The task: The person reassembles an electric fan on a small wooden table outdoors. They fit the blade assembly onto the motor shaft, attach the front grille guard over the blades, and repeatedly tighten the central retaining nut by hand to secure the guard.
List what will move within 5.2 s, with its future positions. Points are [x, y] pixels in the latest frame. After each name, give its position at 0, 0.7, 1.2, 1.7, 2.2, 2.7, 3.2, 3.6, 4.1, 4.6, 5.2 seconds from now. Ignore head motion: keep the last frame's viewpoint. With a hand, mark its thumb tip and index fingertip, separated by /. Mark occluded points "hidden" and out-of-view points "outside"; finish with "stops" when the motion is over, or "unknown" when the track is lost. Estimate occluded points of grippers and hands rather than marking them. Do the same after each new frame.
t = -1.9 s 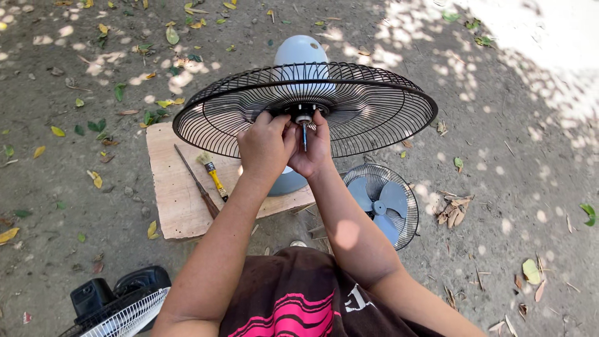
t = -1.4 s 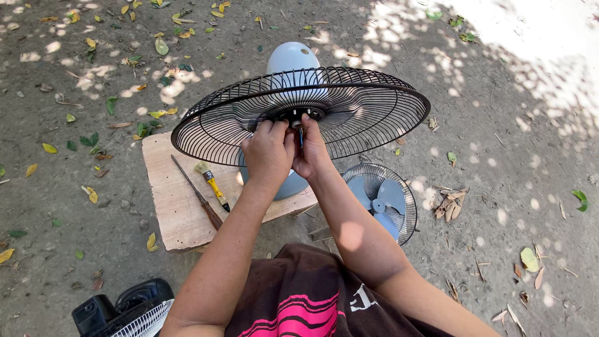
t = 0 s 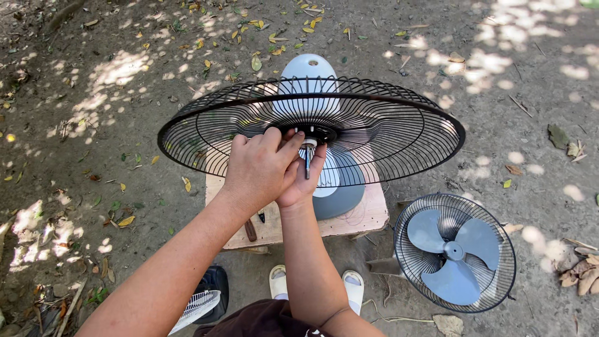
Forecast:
table fan with black wire rear guard: [310, 122] [310, 122] [305, 128] [311, 136] [305, 138] [285, 120] stops
black plastic retaining nut: [308, 139] [306, 137] [315, 138] [321, 138] [330, 134] [320, 138] [305, 127] [301, 129] [308, 127] stops
left hand: [296, 164]/[301, 138] [300, 179]/[292, 160] [271, 103]/[262, 81] [275, 110]/[260, 93] [287, 129]/[269, 75] [280, 166]/[279, 162] [313, 126]/[296, 144] [307, 121]/[295, 143] [296, 122]/[309, 148] [297, 135]/[318, 149] [308, 125]/[293, 137]
right hand: [324, 146]/[298, 133] [321, 143]/[296, 141] [331, 136]/[298, 146] [332, 133]/[310, 153] [331, 135]/[318, 153] [344, 149]/[315, 153] [334, 153]/[332, 154] [329, 157]/[331, 139] [322, 150]/[325, 135] stops

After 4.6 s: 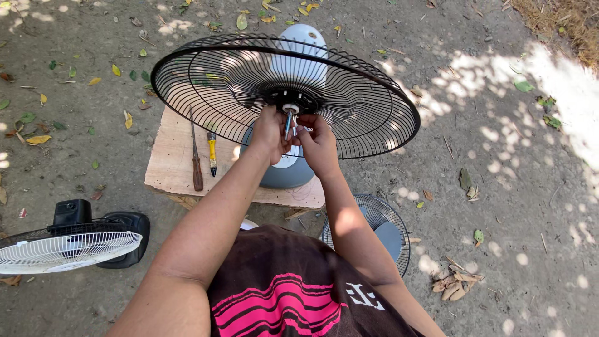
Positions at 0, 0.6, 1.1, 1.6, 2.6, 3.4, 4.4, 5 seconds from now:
black plastic retaining nut: [290, 106] [289, 105] [289, 105] [296, 109] [304, 116] [303, 113] [290, 106] [295, 108]
left hand: [277, 109]/[291, 126] [294, 103]/[275, 109] [296, 101]/[279, 120] [285, 100]/[293, 116] [292, 114]/[308, 126] [291, 110]/[286, 112] [292, 99]/[276, 114] [282, 100]/[288, 111]
right hand: [300, 128]/[301, 119] [297, 130]/[303, 117] [297, 129]/[300, 118] [310, 115]/[303, 117] [306, 115]/[312, 116] [309, 130]/[308, 125] [299, 120]/[296, 116] [303, 122]/[301, 118]

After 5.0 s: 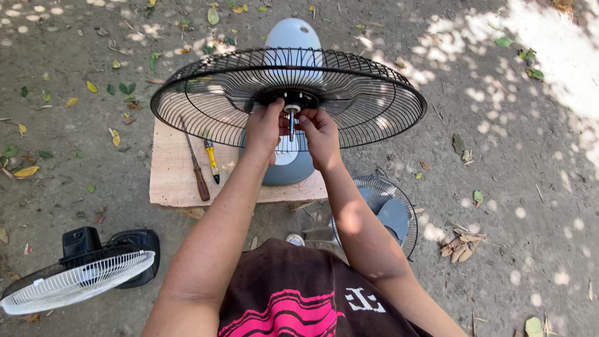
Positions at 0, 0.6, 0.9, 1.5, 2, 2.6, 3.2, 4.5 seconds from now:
left hand: [279, 100]/[287, 110] [276, 103]/[290, 115] [277, 102]/[292, 114] [279, 104]/[303, 113] [295, 103]/[278, 106] [293, 98]/[278, 116] [279, 98]/[289, 109] [301, 101]/[277, 110]
right hand: [303, 118]/[299, 114] [304, 117]/[301, 113] [304, 115]/[303, 114] [310, 114]/[308, 114] [307, 114]/[306, 112] [305, 114]/[301, 111] [308, 114]/[303, 114] [349, 114]/[376, 101]

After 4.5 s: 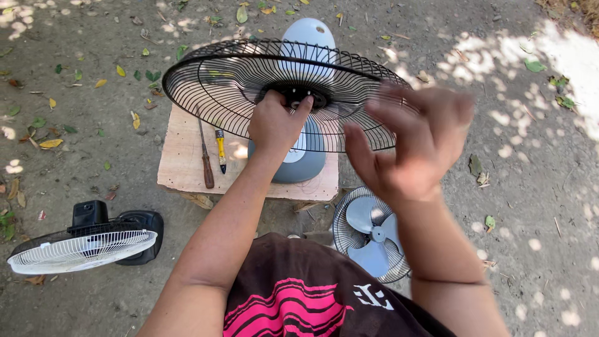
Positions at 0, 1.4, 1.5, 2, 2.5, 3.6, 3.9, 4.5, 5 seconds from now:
table fan with black wire rear guard: [298, 88] [300, 81] [300, 81] [298, 80] [299, 83] [300, 85] [296, 77] [294, 71] [295, 72]
black plastic retaining nut: [295, 101] [300, 96] [301, 95] [295, 96] [299, 96] [300, 99] [298, 94] [295, 84] [296, 87]
left hand: [311, 101]/[287, 108] [287, 90]/[306, 102] [287, 91]/[308, 103] [304, 96]/[280, 100] [313, 96]/[288, 100] [289, 91]/[303, 106] [312, 102]/[276, 93] [306, 84]/[279, 84] [297, 78]/[288, 91]
right hand: [350, 116]/[377, 104] [373, 31]/[361, 19] [371, 32]/[360, 18] [372, 31]/[360, 17] [375, 34]/[359, 19] [370, 32]/[360, 23] [366, 25]/[350, 13] [367, 12]/outside [367, 10]/[348, 1]

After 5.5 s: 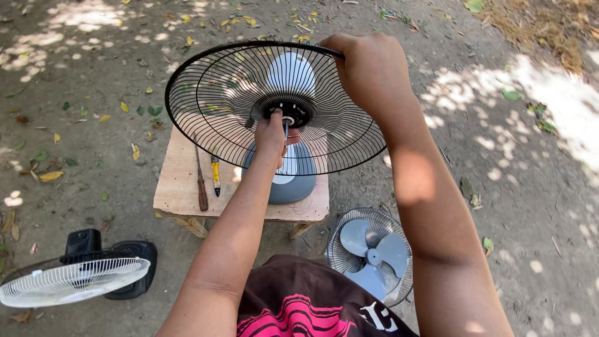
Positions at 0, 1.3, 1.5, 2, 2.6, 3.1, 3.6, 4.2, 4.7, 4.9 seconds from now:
table fan with black wire rear guard: [283, 103] [284, 112] [284, 115] [285, 118] [281, 119] [280, 116] [280, 113] stops
black plastic retaining nut: [286, 118] [288, 127] [288, 127] [289, 129] [286, 132] [290, 130] [292, 127] stops
left hand: [278, 111]/[285, 120] [259, 64]/[260, 59] [261, 69]/[256, 67] [259, 75]/[259, 69] [262, 70]/[256, 75] [261, 67]/[257, 70] [259, 63]/[258, 65] [264, 64]/[258, 70] [262, 63]/[262, 66] [258, 63]/[260, 64]
right hand: [334, 53]/[324, 44] [331, 149]/[347, 142] [310, 141]/[282, 144] [292, 126]/[288, 131] [279, 134]/[302, 141] [315, 138]/[279, 137] [308, 123]/[284, 133] [285, 127]/[296, 143] [312, 126]/[281, 137] [314, 128]/[273, 127]

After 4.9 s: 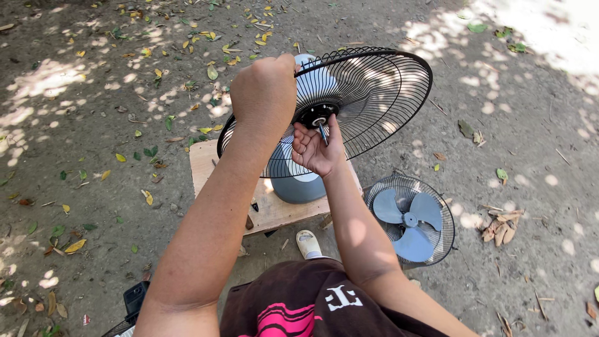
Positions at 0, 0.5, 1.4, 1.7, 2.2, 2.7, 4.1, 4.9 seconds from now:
left hand: [288, 67]/[290, 68] [286, 69]/[286, 71] [291, 68]/[287, 75] [289, 67]/[287, 68] [281, 73]/[278, 65] [284, 78]/[279, 76] [284, 79]/[281, 76] [288, 74]/[282, 80]
right hand: [335, 115]/[298, 126] [328, 113]/[309, 127] [314, 120]/[320, 129] [343, 124]/[307, 138] [322, 116]/[296, 128] [310, 119]/[304, 134] [330, 121]/[301, 129] [320, 115]/[317, 130]

